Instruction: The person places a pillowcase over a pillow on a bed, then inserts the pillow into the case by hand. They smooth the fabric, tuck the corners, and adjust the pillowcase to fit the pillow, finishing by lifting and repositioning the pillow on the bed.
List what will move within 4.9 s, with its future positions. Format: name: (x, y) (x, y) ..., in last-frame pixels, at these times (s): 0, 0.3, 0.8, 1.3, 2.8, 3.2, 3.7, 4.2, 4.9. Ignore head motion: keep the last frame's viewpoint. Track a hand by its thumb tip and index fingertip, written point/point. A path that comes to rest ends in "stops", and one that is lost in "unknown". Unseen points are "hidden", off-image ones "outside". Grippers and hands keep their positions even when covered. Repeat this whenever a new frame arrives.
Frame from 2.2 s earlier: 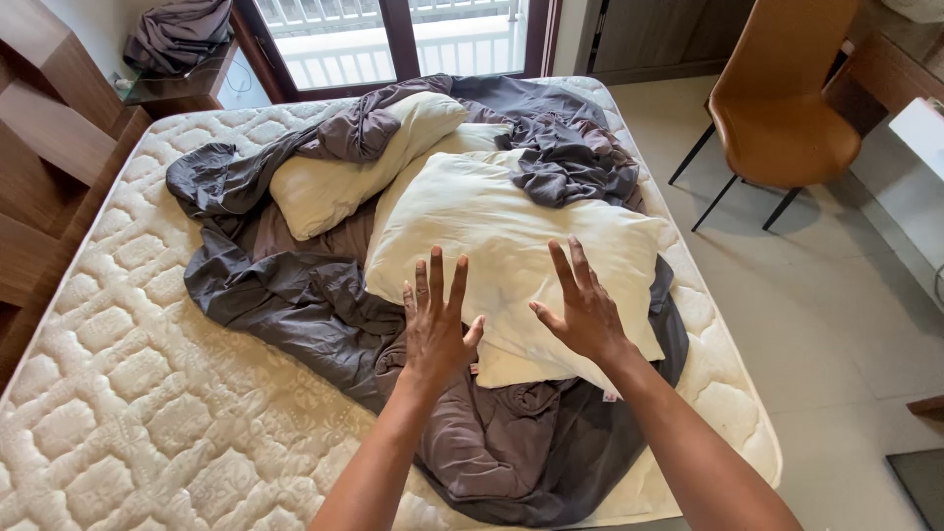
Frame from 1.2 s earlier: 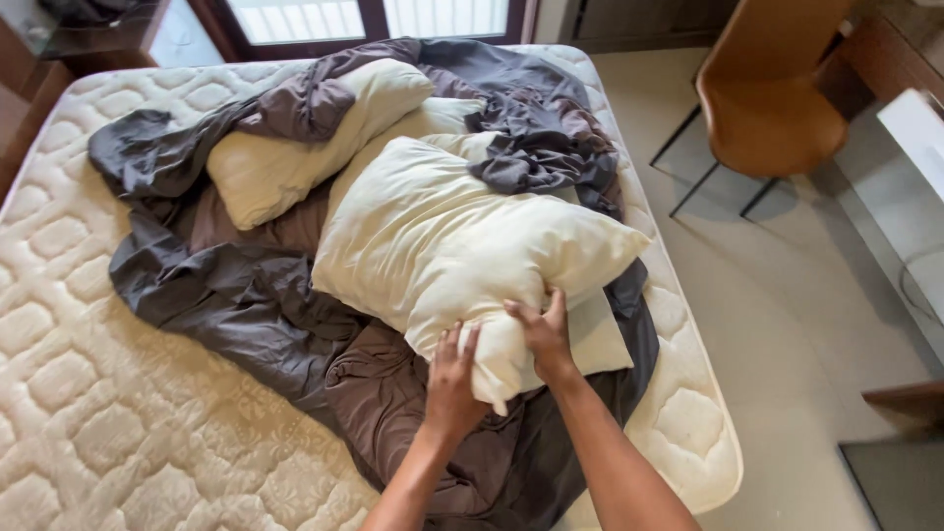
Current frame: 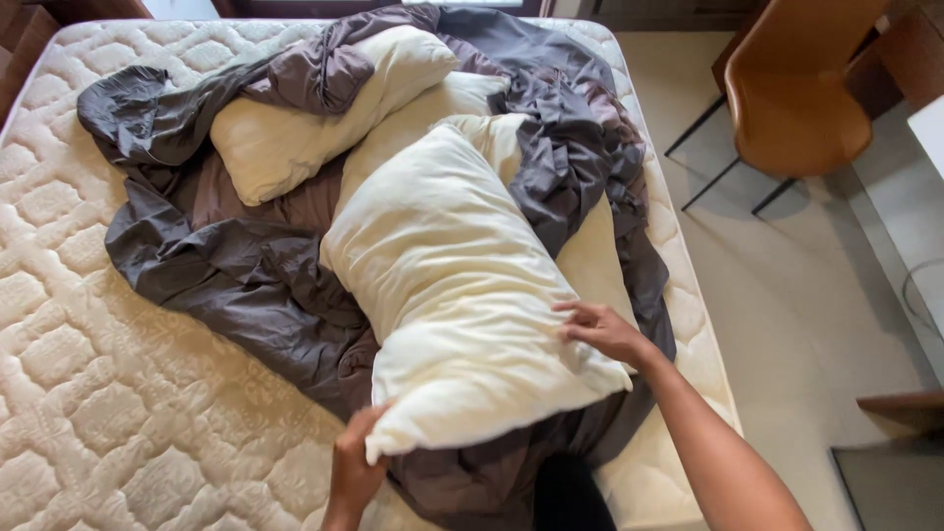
cream pillow: (460, 288) (480, 307) (470, 318) (523, 353) stops
dark gray pillowcase: (561, 170) (561, 170) (568, 136) (511, 297) (499, 288) (492, 296) (502, 311) (494, 293) (425, 299)
left hand: (391, 437)/(390, 403) (445, 484)/(450, 467) (439, 511)/(444, 486) (468, 376)/(477, 372) (487, 300)/(481, 289) (472, 306)/(468, 289) (468, 321)/(466, 301) (456, 299)/(455, 281) (320, 292)/(325, 264)
right hand: (564, 331)/(552, 311) (561, 259)/(567, 241) (563, 223)/(562, 224) (507, 391)/(502, 375) (526, 299)/(519, 277) (528, 297)/(526, 283) (533, 317)/(517, 285) (525, 295)/(510, 275) (580, 259)/(569, 247)

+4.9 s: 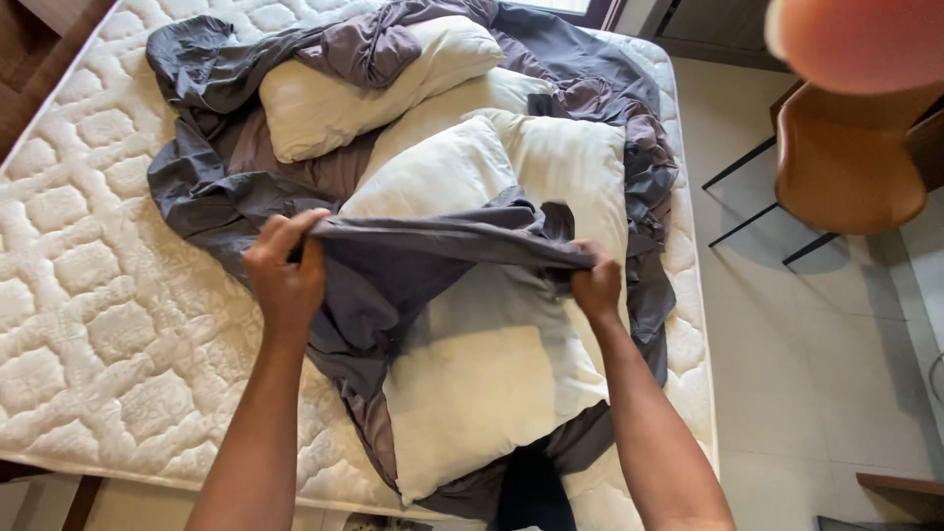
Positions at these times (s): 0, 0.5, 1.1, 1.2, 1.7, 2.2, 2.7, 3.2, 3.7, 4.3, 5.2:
cream pillow: (472, 310) (472, 310) (472, 310) (472, 310) (472, 310) (472, 310) (472, 310) (460, 342) (537, 361) (495, 356) (510, 318)
dark gray pillowcase: (413, 265) (453, 282) (446, 298) (452, 320) (433, 353) (414, 321) (338, 56) (436, 227) (451, 219) (439, 203) (452, 134)
left hand: (311, 234)/(320, 208) (450, 257)/(451, 249) (472, 362)/(462, 351) (460, 373)/(438, 380) (361, 402)/(333, 403) (303, 296)/(283, 291) (243, 250)/(213, 247) (381, 339)/(363, 307) (364, 281)/(372, 264) (357, 166)/(357, 160) (334, 119)/(328, 92)
right hand: (577, 262)/(569, 248) (490, 277)/(493, 215) (496, 326)/(482, 298) (505, 367)/(484, 344) (489, 418)/(483, 407) (524, 261)/(525, 260) (612, 137)/(602, 131) (530, 341)/(550, 327) (650, 345)/(655, 340) (527, 349)/(535, 333) (604, 0)/outside

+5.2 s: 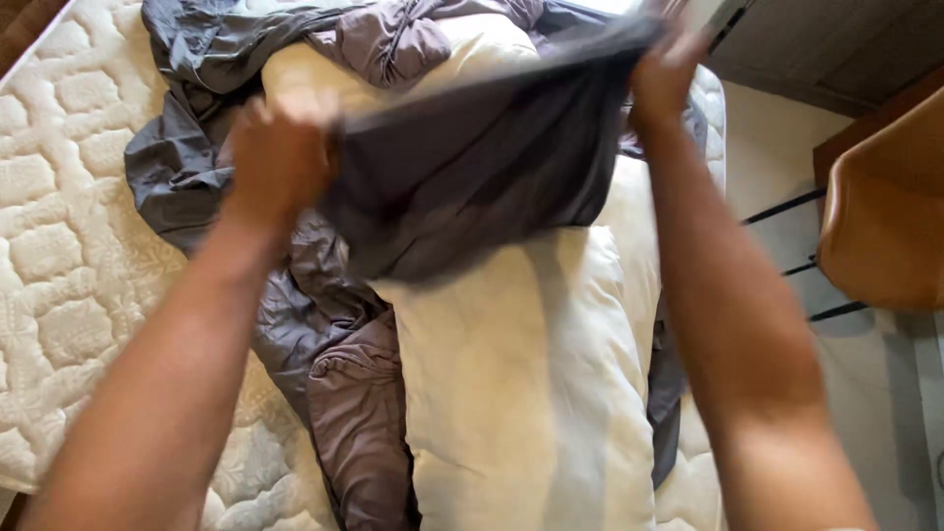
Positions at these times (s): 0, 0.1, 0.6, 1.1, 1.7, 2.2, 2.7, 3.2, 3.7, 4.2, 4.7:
cream pillow: (516, 413) (516, 413) (516, 386) (489, 382) (491, 406) (501, 395) (492, 382) (476, 378) (474, 368) (488, 368) (498, 380)
dark gray pillowcase: (472, 162) (453, 75) (435, 148) (433, 170) (443, 173) (437, 202) (426, 204) (438, 214) (427, 191) (430, 193) (431, 213)
left hand: (334, 136)/(329, 103) (333, 113)/(330, 79) (405, 235)/(403, 220) (429, 242)/(423, 238) (455, 248)/(455, 237) (432, 311)/(439, 298) (413, 334)/(416, 319) (371, 312)/(378, 296) (345, 293)/(345, 279) (378, 331)/(381, 336) (433, 296)/(421, 273)
right hand: (672, 25)/(678, 22) outside (481, 372)/(493, 302) (550, 353)/(549, 340) (475, 291)/(452, 257) (523, 271)/(527, 229) (482, 259)/(474, 231) (449, 347)/(453, 315) (506, 314)/(493, 287) (529, 305)/(518, 298) (518, 305)/(521, 283)

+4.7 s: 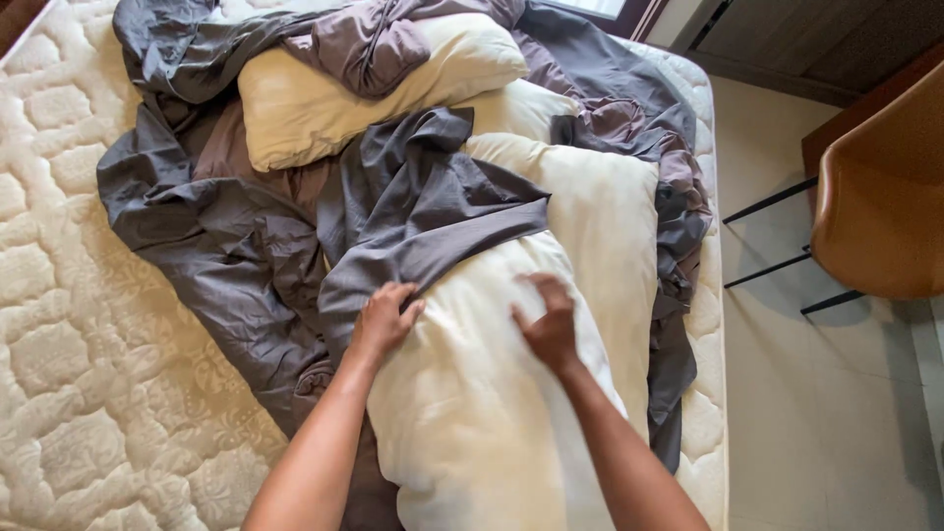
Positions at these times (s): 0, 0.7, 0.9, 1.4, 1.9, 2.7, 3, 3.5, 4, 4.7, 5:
cream pillow: (494, 391) (483, 389) (470, 401) (474, 409) (479, 411) (511, 411) (478, 407) (475, 415) (484, 399) (510, 414) (500, 410)
dark gray pillowcase: (420, 214) (413, 212) (431, 236) (416, 224) (432, 231) (459, 272) (449, 256) (443, 275) (445, 254) (496, 296) (473, 294)
left hand: (425, 300)/(413, 276) (481, 248)/(479, 251) (549, 320)/(554, 315) (512, 273)/(516, 268) (501, 319)/(501, 290) (449, 425)/(451, 417) (512, 352)/(498, 302) (513, 395)/(520, 359) (365, 360)/(367, 348) (399, 399)/(401, 390) (408, 429)/(412, 421)
right hand: (514, 306)/(517, 283) (514, 330)/(518, 304) (531, 329)/(534, 314) (509, 340)/(516, 320) (553, 337)/(558, 318) (603, 327)/(615, 300) (536, 365)/(546, 347) (555, 386)/(556, 365) (584, 313)/(570, 307) (633, 379)/(613, 359) (526, 392)/(497, 347)

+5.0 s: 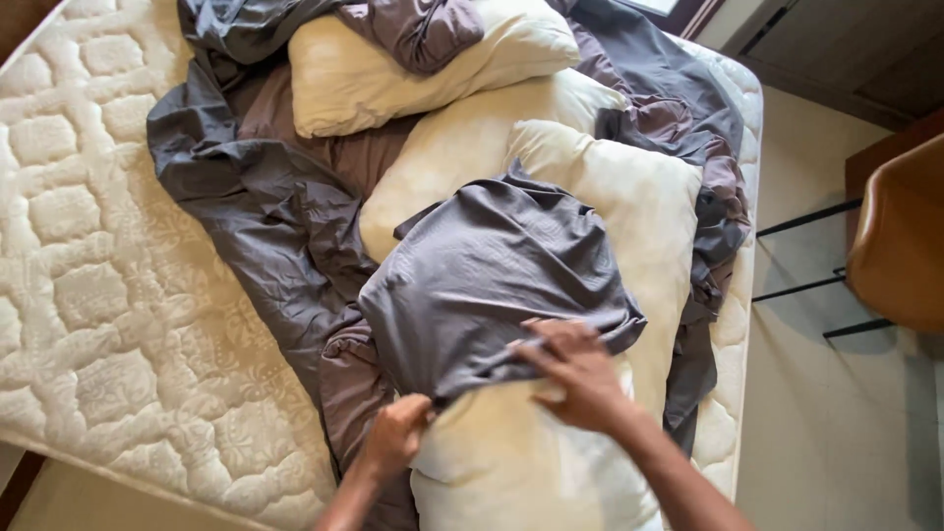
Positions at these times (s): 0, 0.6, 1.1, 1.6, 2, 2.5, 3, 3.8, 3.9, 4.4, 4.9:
cream pillow: (516, 406) (500, 417) (506, 416) (492, 419) (507, 410) (488, 340) (475, 367) (477, 389) (472, 388) (469, 381) (450, 403)
dark gray pillowcase: (499, 288) (477, 298) (490, 305) (480, 301) (507, 299) (535, 237) (531, 226) (514, 293) (504, 296) (506, 300) (491, 328)
left hand: (422, 415)/(427, 408) (377, 368)/(376, 355) (355, 387)/(360, 380) (385, 375)/(383, 376) (454, 381)/(427, 403) (664, 417)/(666, 408) (454, 276)/(461, 241) (403, 348)/(427, 334) (393, 345)/(413, 332) (447, 365)/(477, 336) (385, 436)/(386, 432)
right hand: (544, 390)/(521, 342) (592, 346)/(579, 321) (653, 381)/(640, 364) (520, 379)/(537, 314) (546, 387)/(581, 323) (625, 381)/(638, 382) (550, 312)/(546, 305) (565, 408)/(571, 369) (574, 392)/(583, 351) (551, 420)/(553, 392) (618, 385)/(606, 391)

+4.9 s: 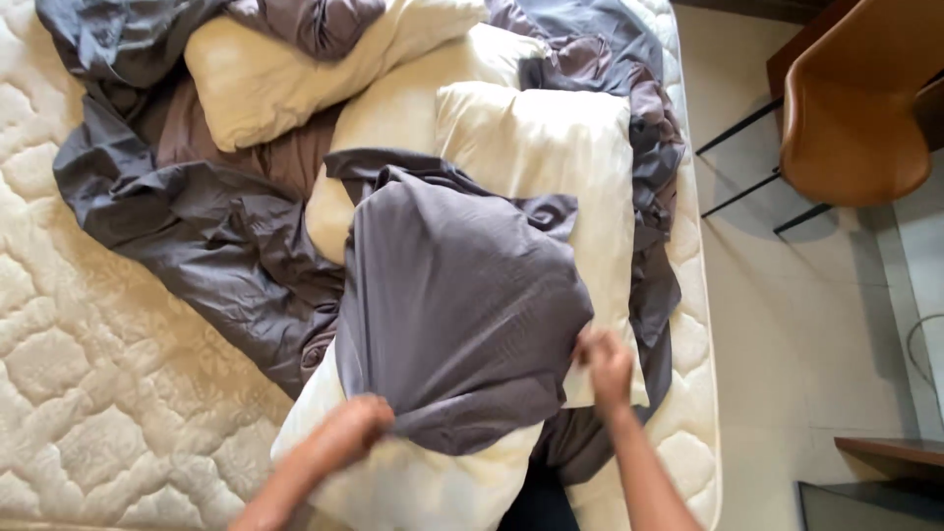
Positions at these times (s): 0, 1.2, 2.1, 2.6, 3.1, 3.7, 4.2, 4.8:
cream pillow: (435, 391) (426, 375) (458, 337) (467, 351) (519, 273) (527, 283) (522, 287) (522, 295)
dark gray pillowcase: (460, 310) (460, 322) (486, 259) (486, 281) (505, 203) (510, 212) (509, 227) (520, 211)
left hand: (378, 438)/(379, 434) (433, 501)/(427, 496) (438, 249)/(442, 246) (384, 317)/(381, 310) (446, 288)/(420, 256) (485, 350)/(492, 344) (414, 279)/(378, 259) (486, 254)/(484, 257)
right hand: (591, 337)/(581, 345) (495, 219)/(498, 196) (586, 39)/(580, 47) (556, 341)/(562, 334) (631, 260)/(614, 222) (602, 300)/(580, 271) (589, 292)/(581, 244) (577, 319)/(599, 281)

